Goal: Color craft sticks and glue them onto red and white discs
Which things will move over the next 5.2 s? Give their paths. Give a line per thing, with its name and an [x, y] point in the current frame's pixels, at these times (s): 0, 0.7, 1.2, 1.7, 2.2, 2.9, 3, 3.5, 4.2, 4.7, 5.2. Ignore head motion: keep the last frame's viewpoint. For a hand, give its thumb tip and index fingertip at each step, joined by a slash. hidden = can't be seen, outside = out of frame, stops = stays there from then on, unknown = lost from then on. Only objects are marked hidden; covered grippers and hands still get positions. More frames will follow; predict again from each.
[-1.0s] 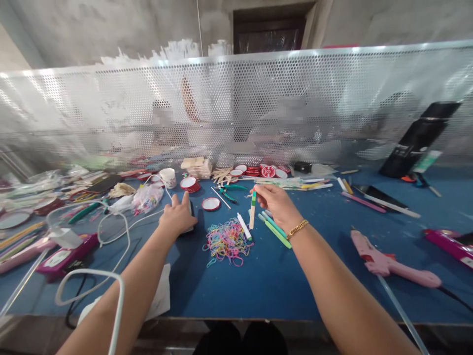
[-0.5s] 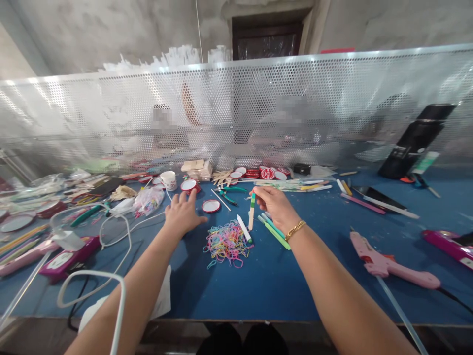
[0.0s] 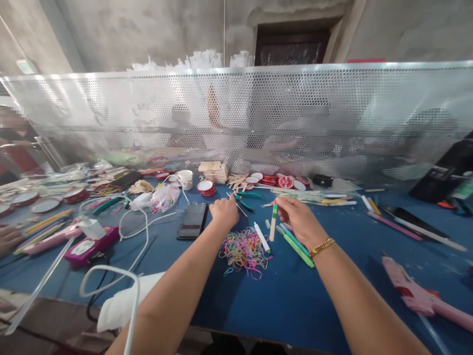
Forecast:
colored craft stick: [273, 221] [284, 211] [284, 211] [283, 207] [280, 206] [277, 205] stops
red and white disc: [241, 214] [263, 222] [256, 213] [259, 210] [260, 213] [266, 222] stops
left hand: [237, 213]/[232, 197] [271, 234]/[263, 207] [254, 211]/[250, 192] [259, 208]/[255, 202] [259, 210]/[260, 208] [267, 214]/[262, 216] stops
right hand: [275, 199]/[274, 206] [288, 190]/[288, 196] [290, 187]/[289, 195] [293, 186]/[288, 194] [288, 188]/[284, 194] [285, 188]/[280, 193] [286, 187]/[280, 192] [282, 189]/[277, 195] stops

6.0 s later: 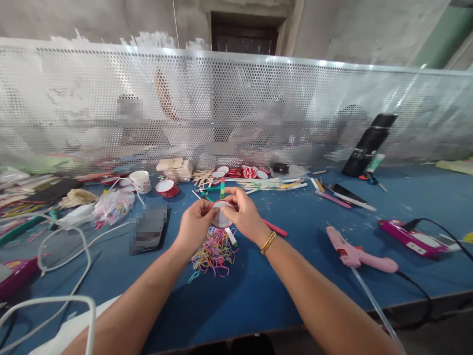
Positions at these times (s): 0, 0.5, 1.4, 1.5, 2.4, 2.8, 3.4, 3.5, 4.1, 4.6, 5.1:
colored craft stick: [222, 194] [224, 195] [225, 197] [225, 197] [222, 195] [212, 190] [190, 167] [193, 166] [213, 163] [247, 178] [223, 187]
red and white disc: [222, 214] [225, 215] [223, 215] [224, 215] [224, 213] [217, 208] [200, 185] [203, 185] [220, 184] [250, 201] [222, 207]
left hand: [223, 208]/[217, 210] [222, 208]/[218, 209] [226, 217]/[215, 203] [226, 217]/[215, 203] [226, 215]/[216, 203] [221, 208]/[209, 200] [204, 186]/[194, 180] [205, 185]/[196, 179] [222, 186]/[215, 177] [252, 204]/[243, 190] [224, 209]/[214, 194]
right hand: [222, 208]/[224, 192] [225, 208]/[226, 193] [226, 210]/[228, 194] [226, 210]/[228, 195] outside outside/[132, 341] outside/[121, 332] outside/[119, 328] outside/[122, 336] outside/[132, 354] [230, 193]/[234, 189]

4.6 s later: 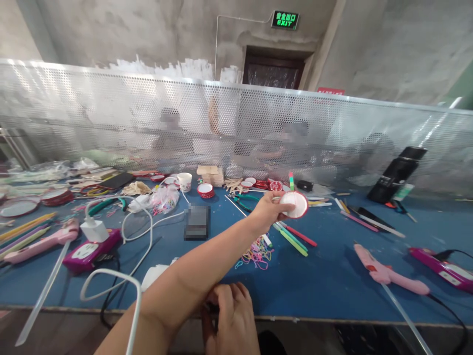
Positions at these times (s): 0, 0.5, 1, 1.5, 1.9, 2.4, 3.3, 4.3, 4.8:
colored craft stick: [292, 185] [267, 191] [259, 193] [258, 191] [254, 193] [254, 194] [255, 194] [254, 195] [251, 193]
red and white disc: [293, 204] [266, 207] [258, 207] [261, 206] [258, 209] [258, 210] [258, 209] [258, 210] [254, 208]
left hand: [297, 206]/[285, 195] [267, 209]/[256, 196] [259, 210]/[250, 197] [263, 198]/[256, 199] [261, 202]/[255, 203] [260, 203]/[255, 203] [257, 193]/[257, 203] [255, 194]/[255, 202] [256, 198]/[249, 200]
right hand: [215, 310]/[208, 301] [279, 195]/[280, 193] [262, 204]/[258, 203] [263, 205]/[261, 204] [260, 208]/[259, 207] [260, 209]/[261, 207] [263, 209]/[263, 207] [261, 209]/[261, 207] [259, 203]/[259, 203]

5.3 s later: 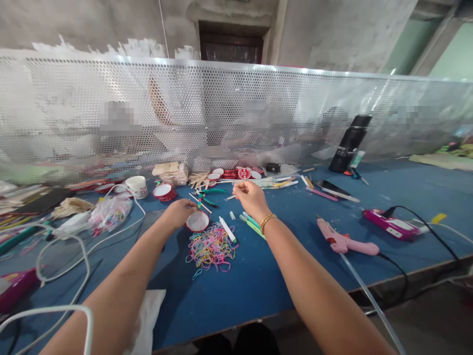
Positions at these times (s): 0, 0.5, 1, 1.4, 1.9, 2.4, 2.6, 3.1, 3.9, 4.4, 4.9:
thin wooden skewer: [201, 203] [201, 203] [202, 206] [202, 181] [192, 186] [187, 183] [190, 185] [183, 183] [162, 183] [192, 191] [197, 199]
green-handled cutting pliers: [210, 195] [210, 195] [210, 195] [210, 195] [210, 195] [210, 195] [210, 195] [210, 195] [210, 195] [218, 193] [228, 190]
left hand: [196, 210]/[197, 209] [191, 208]/[193, 207] [190, 208]/[192, 205] [200, 200]/[201, 199] [201, 187]/[200, 190] [199, 183]/[196, 186] [203, 185]/[199, 190] [196, 185]/[195, 186] [179, 180]/[179, 183] [201, 197]/[204, 198] [204, 197]/[204, 199]
right hand: [235, 189]/[234, 190] [214, 207]/[215, 208] [215, 205]/[216, 204] [227, 195]/[226, 197] [251, 197]/[253, 201] [278, 226]/[276, 231] [276, 220]/[274, 224] [304, 247]/[300, 247] [223, 206]/[225, 199] [208, 205]/[211, 199] [237, 188]/[229, 190]

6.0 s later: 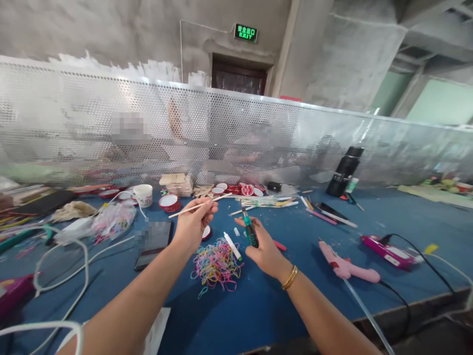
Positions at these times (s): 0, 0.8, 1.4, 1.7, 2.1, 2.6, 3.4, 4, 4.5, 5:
thin wooden skewer: [200, 205] [211, 211] [207, 219] [209, 221] [212, 223] [211, 223] [205, 213] stops
green-handled cutting pliers: [250, 229] [247, 231] [239, 236] [240, 239] [240, 244] [239, 245] [237, 241] stops
left hand: [214, 201]/[211, 200] [228, 208]/[223, 210] [231, 216]/[226, 215] [230, 218]/[228, 218] [232, 222]/[232, 219] [232, 223]/[233, 218] [230, 214]/[228, 216] stops
right hand: [251, 248]/[235, 220] [247, 252]/[230, 221] [238, 249]/[238, 229] [240, 253]/[235, 230] [241, 257]/[236, 233] [240, 258]/[234, 237] [240, 261]/[230, 237] [240, 258]/[230, 232] [240, 258]/[231, 235] [240, 260]/[230, 238]

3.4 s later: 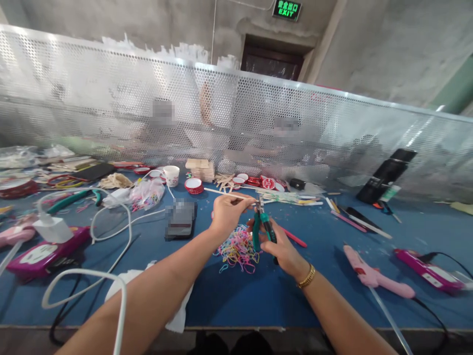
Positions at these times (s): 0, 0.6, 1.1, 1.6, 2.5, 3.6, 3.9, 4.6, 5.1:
thin wooden skewer: [231, 195] [232, 199] [232, 201] [230, 198] [228, 199] [221, 190] [224, 191] [229, 191] [235, 194]
green-handled cutting pliers: [262, 225] [264, 223] [264, 224] [265, 223] [266, 223] [289, 206] [286, 206] [318, 212] [318, 212]
left hand: [256, 199]/[254, 201] [256, 199]/[254, 203] [258, 203]/[255, 204] [256, 201]/[254, 202] [254, 200]/[252, 202] [245, 188]/[240, 190] [247, 192]/[242, 193] [254, 200]/[248, 201] [257, 202]/[250, 204]
right hand: [261, 244]/[252, 221] [261, 242]/[253, 217] [262, 242]/[254, 220] [261, 243]/[253, 222] [261, 243]/[253, 222] [279, 213]/[275, 202] [280, 215]/[286, 205] [252, 204]/[252, 215] [258, 207]/[258, 220]

